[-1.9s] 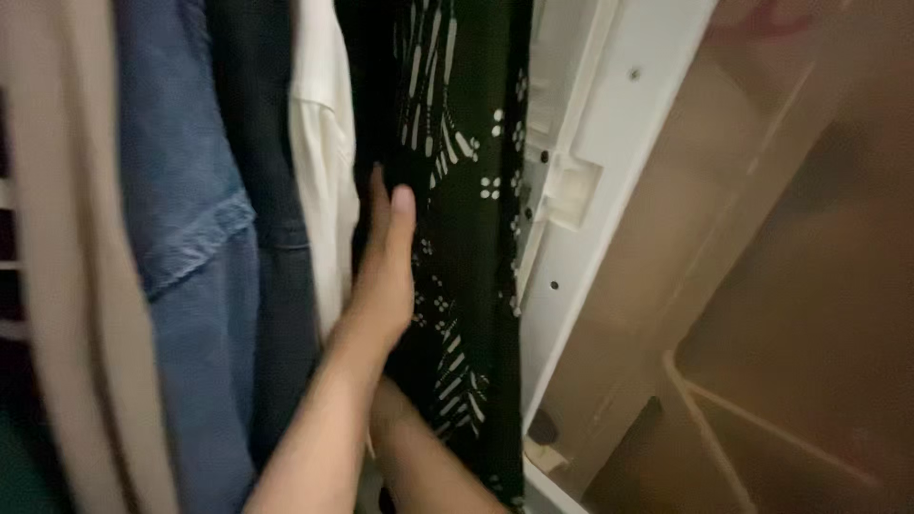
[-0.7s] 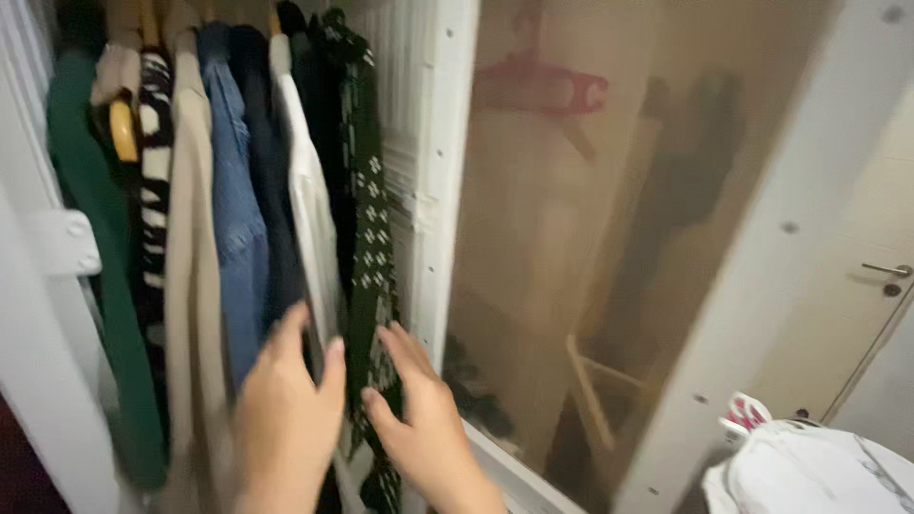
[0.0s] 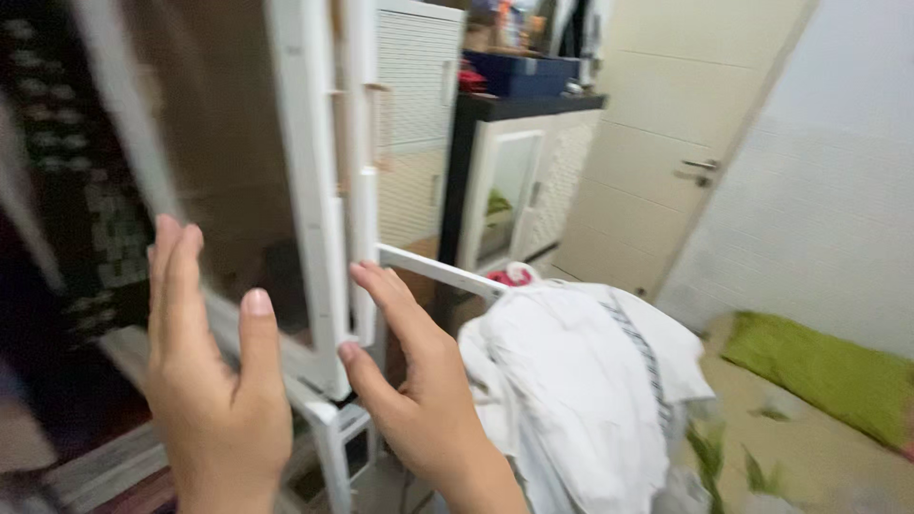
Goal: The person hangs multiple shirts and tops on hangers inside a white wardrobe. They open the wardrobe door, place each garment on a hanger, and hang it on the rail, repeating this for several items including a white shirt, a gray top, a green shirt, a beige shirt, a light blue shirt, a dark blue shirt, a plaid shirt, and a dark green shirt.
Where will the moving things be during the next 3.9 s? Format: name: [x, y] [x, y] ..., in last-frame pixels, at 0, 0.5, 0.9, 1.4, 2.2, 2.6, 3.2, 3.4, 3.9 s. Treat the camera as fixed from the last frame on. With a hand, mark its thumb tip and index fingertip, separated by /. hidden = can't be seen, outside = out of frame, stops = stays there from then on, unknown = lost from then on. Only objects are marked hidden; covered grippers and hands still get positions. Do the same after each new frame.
plain white shirt on white hanger: [571, 400] [571, 400] [542, 372] [546, 354] [344, 458] [261, 312] [331, 91] [262, 45] [232, 17]
dark green patterned shirt: [79, 186] [79, 186] [79, 186] [79, 186] [79, 186] [79, 186] [79, 186] outside outside
left hand: [251, 300]/[189, 236] [513, 317]/[501, 288] [504, 339]/[482, 320] [533, 318]/[510, 307] [232, 369]/[217, 346] [81, 135]/[58, 97] [221, 9]/outside [219, 58]/[185, 29] [255, 127]/[222, 94]
right hand: [345, 354]/[358, 272] [550, 328]/[554, 295] [538, 310]/[538, 295] [547, 270]/[542, 275] [501, 340]/[452, 288] [318, 193]/[332, 194] outside outside outside

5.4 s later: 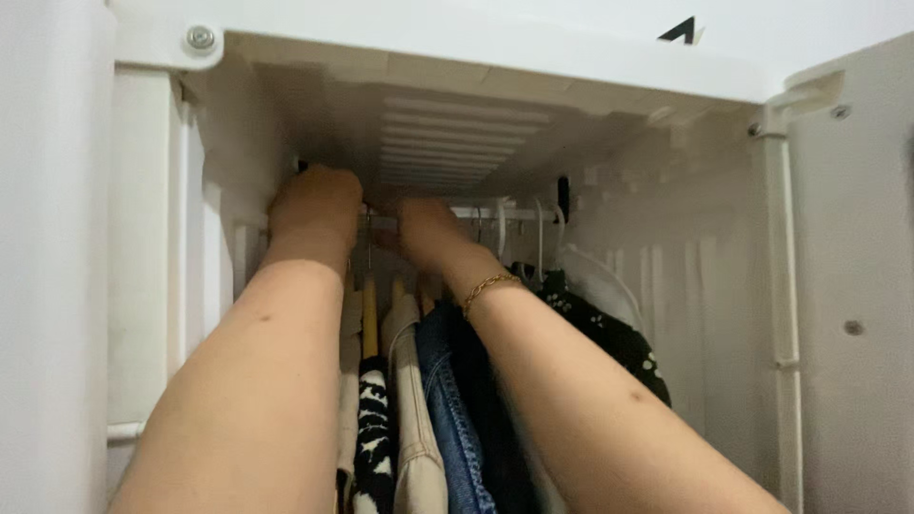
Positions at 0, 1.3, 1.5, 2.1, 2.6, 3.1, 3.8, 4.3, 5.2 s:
dark green patterned shirt: [614, 350] [614, 350] [614, 350] [614, 350] [614, 350] [595, 485] [557, 442] [591, 486] outside
left hand: [338, 210]/[336, 209] [383, 234]/[392, 217] [413, 230]/[422, 207] [465, 237]/[466, 218] [531, 254]/[535, 219] [512, 230]/[492, 222] outside/[446, 504] outside outside
right hand: [369, 236]/[364, 198] [440, 243]/[432, 197] [458, 239]/[451, 194] [502, 217]/[489, 189] [550, 187]/[541, 162] [477, 284]/[475, 278] outside outside outside

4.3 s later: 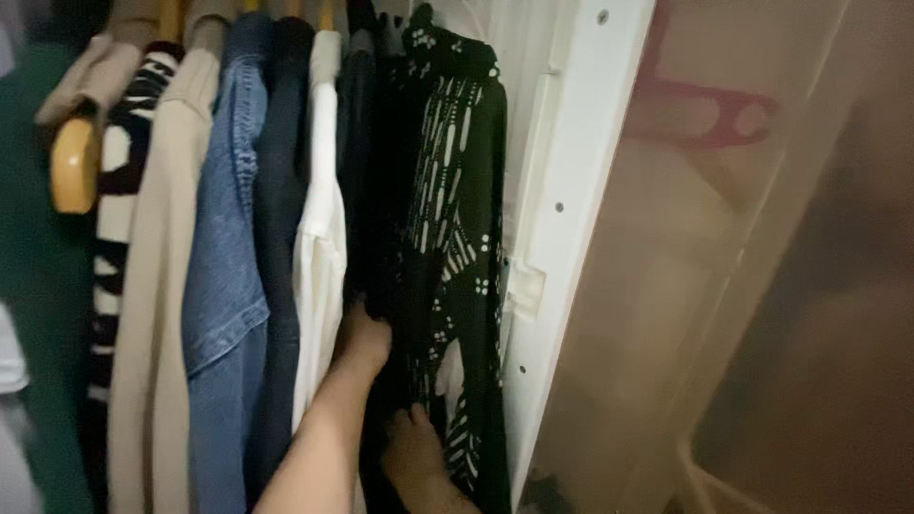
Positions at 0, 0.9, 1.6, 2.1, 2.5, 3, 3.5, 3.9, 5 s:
dark green patterned shirt: [454, 257] [450, 329] [488, 252] [522, 259] [543, 274] [408, 323] [455, 107] stops
left hand: [385, 314]/[370, 289] [412, 375]/[412, 387] [363, 342]/[339, 332] [404, 354]/[371, 354] [415, 369]/[379, 366] [399, 452]/[363, 421] outside outside outside
right hand: [388, 457]/[389, 445] [321, 488]/[331, 464] [347, 247]/[337, 241] [388, 263]/[395, 260] [396, 279]/[403, 276] [383, 415]/[392, 407] outside outside/[394, 490] outside

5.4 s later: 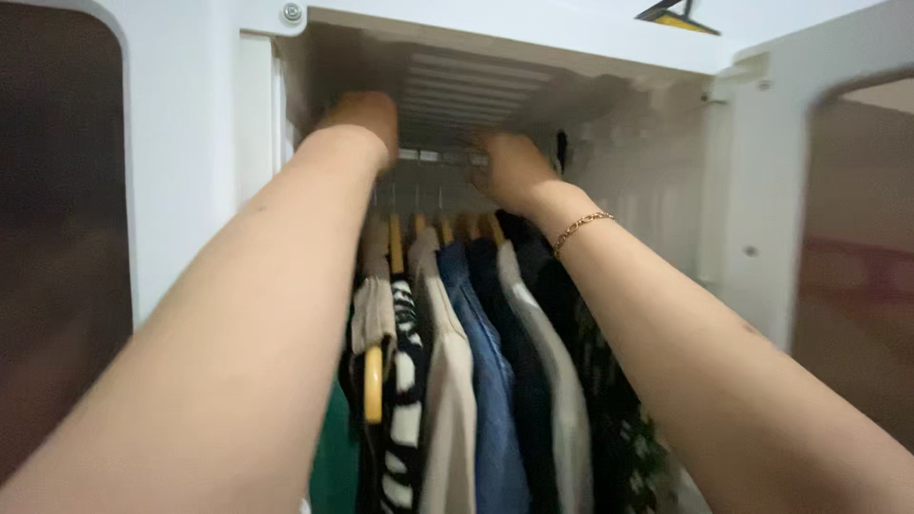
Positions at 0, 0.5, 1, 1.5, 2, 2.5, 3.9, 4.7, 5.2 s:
left hand: [372, 148]/[380, 139] [394, 142]/[394, 143] [406, 157]/[413, 152] [458, 165]/[456, 161] [462, 166]/[464, 164] [465, 158]/[468, 155] outside outside outside
right hand: [472, 181]/[473, 152] [447, 169]/[443, 141] [454, 174]/[439, 144] [520, 180]/[513, 153] [539, 171]/[530, 145] [548, 178]/[555, 168] outside outside outside

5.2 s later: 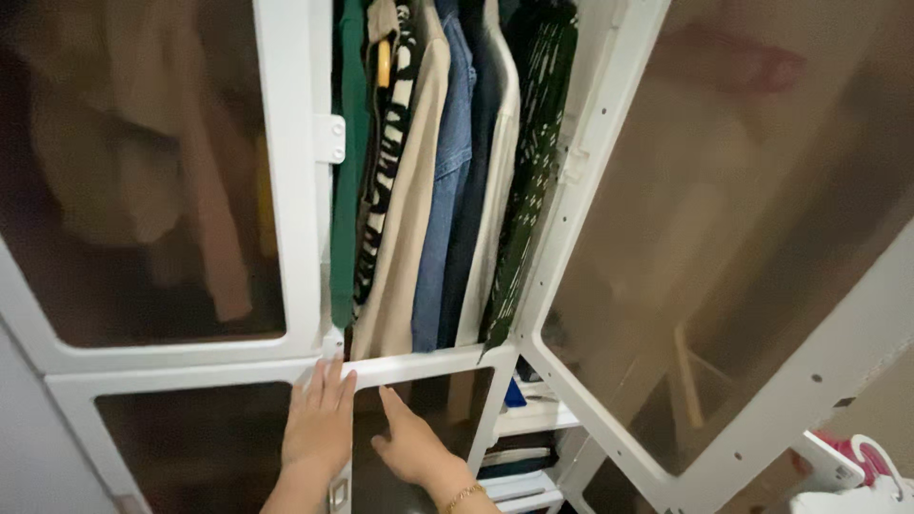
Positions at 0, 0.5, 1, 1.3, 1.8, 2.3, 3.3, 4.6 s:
white embroidered shirt on white hanger: [857, 503] [857, 503] [857, 503] [857, 503] [857, 503] [857, 503] [857, 503] outside
tall white wardrobe door with tinted window: [728, 214] [728, 214] [687, 193] [446, 110] [434, 108] [415, 106] [290, 75] [290, 75]
short white wardrobe door with tinted window: [414, 435] [394, 423] [48, 399] [48, 399] [48, 399] [48, 399] hidden hidden
tall white wardrobe door with tinted window: hidden hidden [691, 163] [691, 163] [691, 163] [691, 163] outside [814, 222]
left hand: [341, 416]/[349, 371] [345, 392]/[344, 351] [316, 296]/[301, 250] [328, 298]/[326, 257] [219, 241]/[220, 216] [264, 211]/[237, 150] [757, 483]/[687, 357] [740, 464]/[750, 429]
right hand: [377, 444]/[387, 389] [747, 343]/[807, 305] [669, 350]/[780, 302] [322, 291]/[346, 204] [247, 203]/[253, 139] [244, 223]/[241, 160] outside/[753, 487] [827, 500]/[823, 469]

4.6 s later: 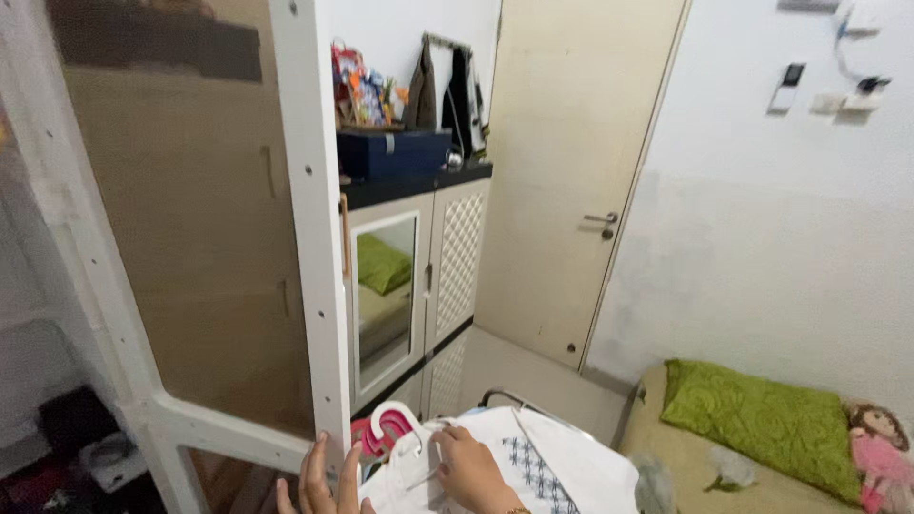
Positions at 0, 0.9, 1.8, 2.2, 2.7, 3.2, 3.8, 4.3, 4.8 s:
white embroidered shirt on white hanger: [507, 468] outside hidden outside outside outside outside outside outside
tall white wardrobe door with tinted window: [200, 214] [77, 67] stops
left hand: [364, 489]/[358, 444] outside/[416, 476] unknown
right hand: [443, 466]/[435, 434] [550, 490]/[544, 434] unknown

